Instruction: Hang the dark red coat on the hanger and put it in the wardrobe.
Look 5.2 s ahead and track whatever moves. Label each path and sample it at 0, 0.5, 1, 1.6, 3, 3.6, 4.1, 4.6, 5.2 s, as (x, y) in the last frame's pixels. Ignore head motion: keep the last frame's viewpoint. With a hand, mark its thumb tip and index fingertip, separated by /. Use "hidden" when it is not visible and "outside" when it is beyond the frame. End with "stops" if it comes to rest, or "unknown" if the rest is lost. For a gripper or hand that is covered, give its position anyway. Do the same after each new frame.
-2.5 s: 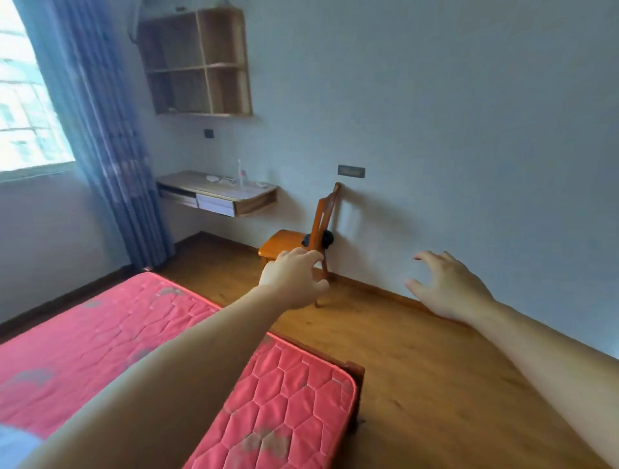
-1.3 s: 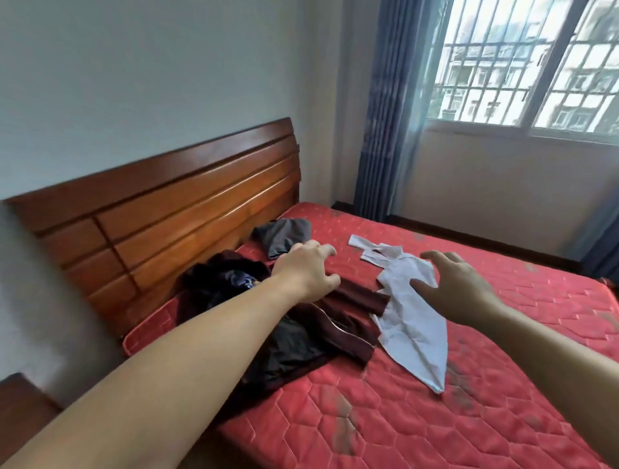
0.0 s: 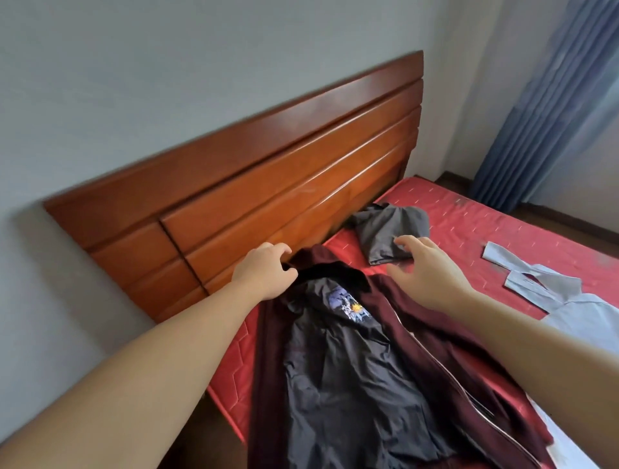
dark red coat: (372, 372) (372, 372) (372, 372) (341, 362) (359, 346) (424, 239) (498, 225) (543, 306) outside
left hand: (293, 267)/(290, 249) (287, 282)/(284, 270) (300, 276)/(300, 276) (308, 298)/(300, 275) (310, 269)/(320, 266) (376, 130)/(394, 107) (456, 10)/(444, 22) (536, 95)/(505, 94) outside
right hand: (388, 264)/(395, 239) (364, 280)/(369, 265) (336, 292)/(341, 291) (332, 294)/(345, 280) (378, 269)/(378, 267) (551, 135)/(554, 117) outside outside unknown

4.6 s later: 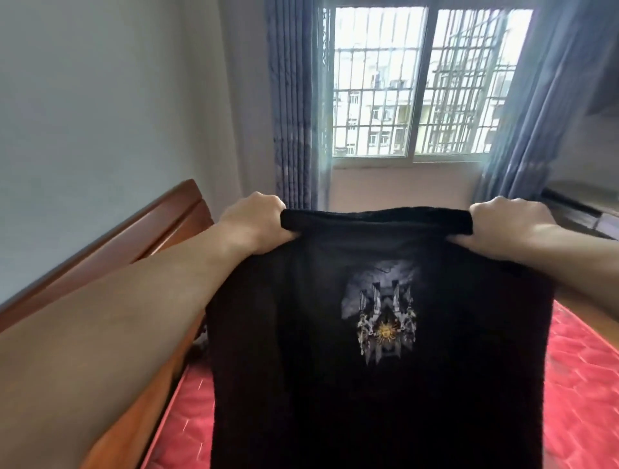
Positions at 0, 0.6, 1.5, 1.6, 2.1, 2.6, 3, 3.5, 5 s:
dark red coat: (377, 343) (513, 360) outside hidden hidden hidden hidden hidden hidden
left hand: (305, 233)/(285, 233) (466, 212)/(437, 212) unknown
right hand: (439, 235)/(476, 225) outside unknown

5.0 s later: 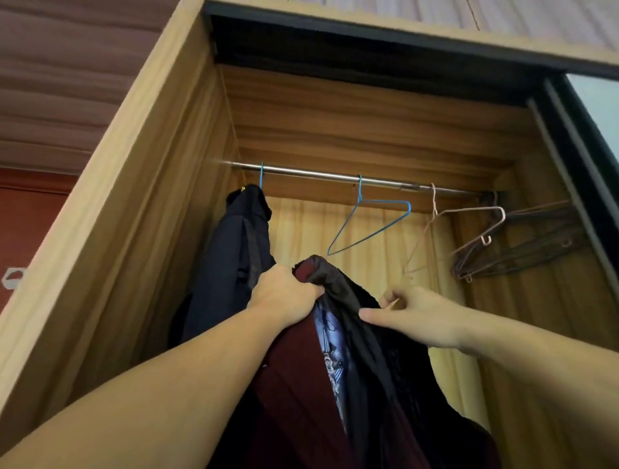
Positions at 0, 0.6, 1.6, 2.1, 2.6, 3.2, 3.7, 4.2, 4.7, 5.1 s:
dark red coat: (343, 387) (332, 333) (326, 330) (309, 377) outside hidden hidden hidden hidden hidden
blue wire hanger: (368, 219) (371, 223) (367, 213) (352, 271) (451, 384) hidden hidden hidden hidden hidden
left hand: (323, 284)/(305, 292) (328, 266)/(314, 266) (319, 276)/(309, 275) (305, 304)/(289, 305) (364, 358)/(342, 365) unknown
right hand: (356, 312)/(378, 315) (395, 219)/(389, 199) (380, 250)/(403, 231) (340, 283)/(355, 295) (384, 403)/(422, 420) unknown

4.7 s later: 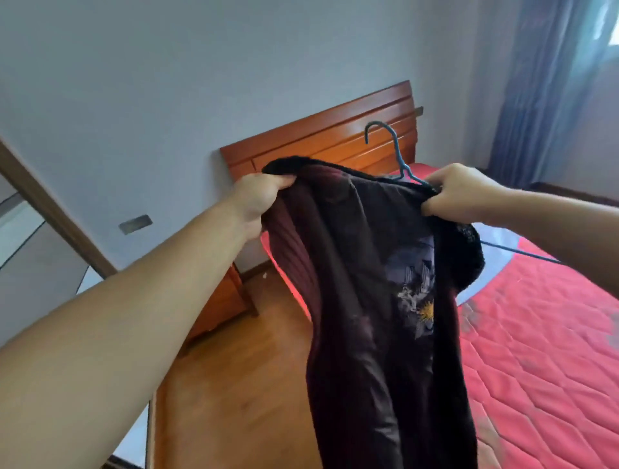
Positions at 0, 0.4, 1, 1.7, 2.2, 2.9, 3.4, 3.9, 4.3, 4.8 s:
dark red coat: (377, 305) (399, 306) (380, 298) (390, 311) (358, 304) (338, 296) (347, 293) (313, 283) (304, 308) (290, 291)
blue wire hanger: (406, 176) (451, 225) (394, 113) (486, 210) (484, 265) (401, 254) (405, 229) (407, 177) (283, 174) (266, 189)
left hand: (296, 184)/(306, 187) (380, 145)/(386, 151) (308, 230)/(312, 223) (359, 191)/(356, 187) (329, 177)/(324, 175) (321, 197)/(320, 192) (349, 194)/(352, 188) (329, 145)/(332, 132) (205, 184)/(209, 173) (183, 190)/(170, 181)
right hand: (424, 211)/(416, 210) (392, 220)/(413, 209) (419, 150)/(430, 145) (481, 153)/(476, 186) (448, 228)/(470, 251) (377, 200)/(387, 222) (395, 194)/(403, 193) (358, 292)/(374, 268) (374, 210)/(375, 208) (406, 200)/(400, 185)

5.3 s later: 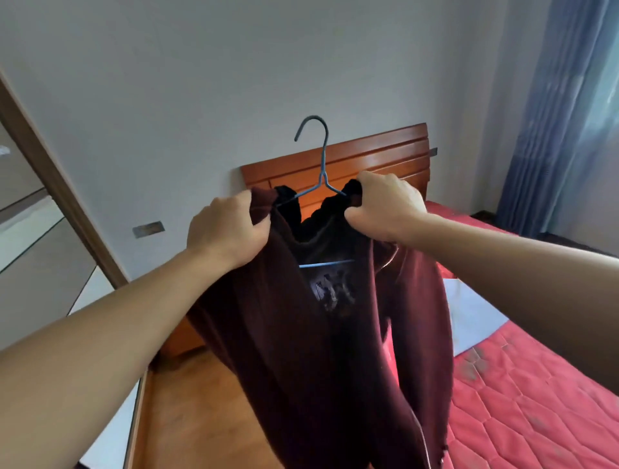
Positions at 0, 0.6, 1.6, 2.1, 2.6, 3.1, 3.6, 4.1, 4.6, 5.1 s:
dark red coat: (334, 324) (336, 314) (357, 349) (383, 348) (396, 365) (401, 370) (378, 364) (333, 377) (338, 388) (337, 357)
blue wire hanger: (323, 208) (335, 199) (348, 233) (372, 238) (372, 262) (387, 248) (360, 243) (329, 260) (329, 256) (291, 236)
left hand: (270, 208)/(257, 208) (263, 197)/(257, 193) (226, 217)/(243, 230) (271, 221)/(269, 247) (289, 231)/(286, 240) (332, 257)/(347, 253) (355, 223)/(337, 241) (327, 226)/(304, 256) (324, 223)/(313, 248) (211, 267)/(212, 257)
right hand: (355, 209)/(359, 196) (314, 194)/(337, 193) (313, 199)/(354, 215) (337, 203)/(370, 225) (336, 225)/(373, 246) (356, 208)/(387, 224) (465, 286)/(498, 281) (415, 257)/(435, 257) (363, 262)/(367, 254) (287, 208)/(299, 220)

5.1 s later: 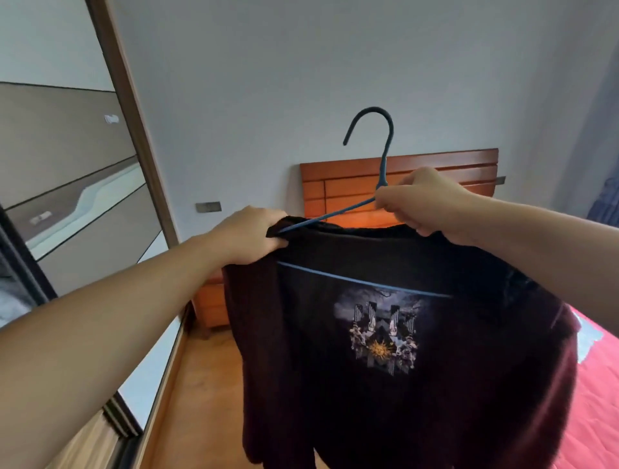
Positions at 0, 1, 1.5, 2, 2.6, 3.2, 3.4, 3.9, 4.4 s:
dark red coat: (392, 348) (243, 273) (228, 223) (84, 139) outside outside outside outside outside
blue wire hanger: (372, 227) (221, 160) (105, 97) outside outside hidden hidden hidden hidden
left hand: (285, 244)/(287, 235) (205, 139)/(201, 154) (105, 164)/(107, 175) outside outside outside outside unknown
right hand: (373, 202)/(384, 214) (260, 197)/(279, 208) (154, 97)/(185, 123) outside outside outside unknown

